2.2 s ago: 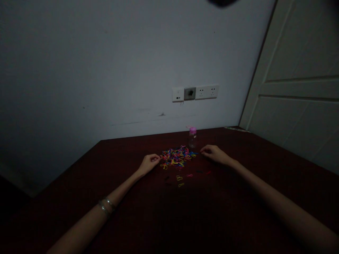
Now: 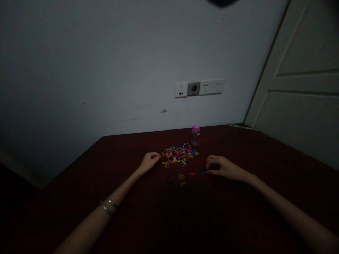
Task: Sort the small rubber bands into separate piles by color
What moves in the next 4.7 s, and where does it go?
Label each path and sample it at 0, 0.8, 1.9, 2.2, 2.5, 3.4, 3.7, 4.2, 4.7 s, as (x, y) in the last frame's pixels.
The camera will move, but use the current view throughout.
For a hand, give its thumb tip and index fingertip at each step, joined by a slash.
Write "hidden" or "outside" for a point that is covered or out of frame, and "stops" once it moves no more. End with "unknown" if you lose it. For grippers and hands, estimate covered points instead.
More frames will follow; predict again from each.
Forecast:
blue rubber band: hidden hidden (170, 153) (189, 163) (187, 163) (192, 161) (204, 170) (203, 171) hidden
left hand: (159, 157)/(161, 159) (159, 158)/(162, 159) (169, 154)/(170, 155) (187, 168)/(187, 161) (185, 165)/(186, 164) (181, 163)/(183, 162) (172, 155)/(173, 157) (161, 155)/(162, 157) (163, 163)/(163, 163)
right hand: (208, 172)/(208, 170) (206, 170)/(205, 170) (202, 159)/(200, 160) (194, 165)/(191, 165) (194, 167)/(189, 166) (197, 164)/(196, 160) (205, 167)/(203, 166) (206, 170)/(204, 169) (204, 158)/(202, 158)

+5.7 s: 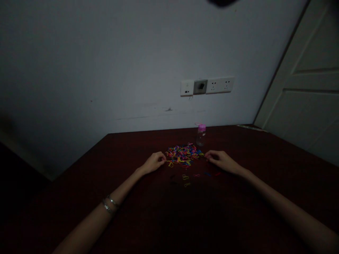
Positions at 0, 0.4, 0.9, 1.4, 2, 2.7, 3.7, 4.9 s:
yellow rubber band: (169, 162) (175, 165) (186, 178) (185, 176) (185, 176) (185, 176) hidden hidden
pink rubber band: hidden hidden hidden hidden (196, 156) (198, 171) stops
yellow rubber band: hidden hidden hidden (171, 164) (171, 164) (171, 164) (171, 165) (187, 177)
left hand: (165, 160)/(166, 162) (173, 163)/(173, 165) (184, 182)/(184, 181) (165, 155)/(166, 157) (160, 154)/(161, 156) (160, 154)/(162, 156) (171, 169)/(169, 165) (185, 178)/(185, 179)
right hand: (209, 159)/(206, 159) (209, 158)/(206, 158) (210, 159)/(206, 158) (202, 160)/(199, 159) (198, 157)/(198, 158) (204, 172)/(203, 172) (210, 160)/(208, 161) (210, 160)/(207, 161)

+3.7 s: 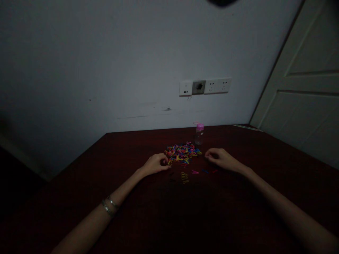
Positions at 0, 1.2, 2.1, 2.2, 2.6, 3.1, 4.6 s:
yellow rubber band: (170, 164) (186, 176) (186, 175) hidden hidden hidden hidden
blue rubber band: hidden hidden (191, 157) (192, 157) (199, 157) (206, 168) (205, 171)
left hand: (170, 167)/(168, 164) (184, 176)/(184, 177) (159, 154)/(161, 153) (159, 154)/(161, 153) (159, 155)/(161, 153) (159, 154)/(161, 154) (166, 160)/(167, 160)
right hand: (208, 158)/(206, 159) (208, 159)/(205, 159) (193, 161)/(193, 161) (194, 160)/(193, 161) (203, 161)/(202, 163) (211, 167)/(209, 168) (212, 163)/(211, 165)

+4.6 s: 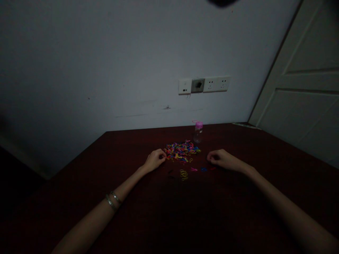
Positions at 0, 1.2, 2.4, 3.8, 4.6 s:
yellow rubber band: hidden hidden hidden (199, 147) (183, 171)
left hand: (165, 158)/(166, 158) (173, 151)/(173, 152) (173, 144)/(172, 149) (159, 144)/(160, 148) (160, 145)/(161, 149)
right hand: (210, 161)/(210, 163) (212, 158)/(209, 160) (213, 156)/(210, 156) (202, 147)/(200, 147) (186, 171)/(184, 173)

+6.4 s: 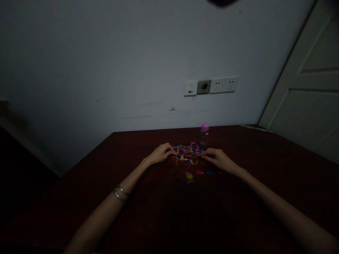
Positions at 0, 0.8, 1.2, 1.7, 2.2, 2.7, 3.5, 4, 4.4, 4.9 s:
yellow rubber band: hidden hidden hidden (198, 153) (201, 149) (188, 172) (189, 174) hidden hidden hidden
red rubber band: hidden hidden hidden hidden hidden hidden (173, 154) (176, 150) (206, 164) (220, 172)
left hand: (173, 152)/(173, 154) (185, 160)/(184, 164) (171, 147)/(171, 154) (171, 149)/(170, 155) (170, 149)/(170, 155) (171, 153)/(171, 154) (173, 155)/(173, 156) (175, 149)/(175, 151) (203, 162)/(203, 164) (222, 172)/(218, 170)
right hand: (203, 157)/(201, 157) (199, 163)/(195, 160) (199, 162)/(197, 163) (201, 153)/(200, 154) (203, 150)/(203, 151) (191, 172)/(189, 172) (203, 156)/(200, 157) (210, 150)/(207, 152) (215, 151)/(212, 152) (216, 151)/(212, 151)

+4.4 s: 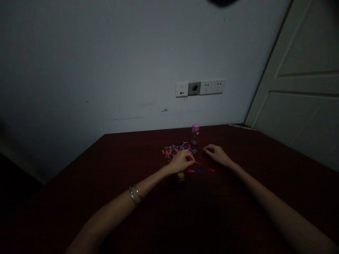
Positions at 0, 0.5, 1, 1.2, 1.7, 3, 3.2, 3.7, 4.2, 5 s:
red rubber band: (198, 163) (210, 170) (209, 176) (209, 176) (208, 174) (212, 170) stops
left hand: (194, 161)/(194, 162) (211, 170)/(208, 168) (176, 142)/(176, 146) (162, 140)/(162, 144) (156, 141)/(157, 145) (158, 144)/(159, 147) (158, 144)/(159, 147) (161, 151)/(162, 152) (171, 164)/(168, 164) (169, 163)/(170, 165)
right hand: (205, 150)/(203, 150) (206, 150)/(203, 150) (206, 150)/(203, 150) (206, 151)/(203, 151) (211, 174)/(210, 173) (205, 155)/(204, 155) stops

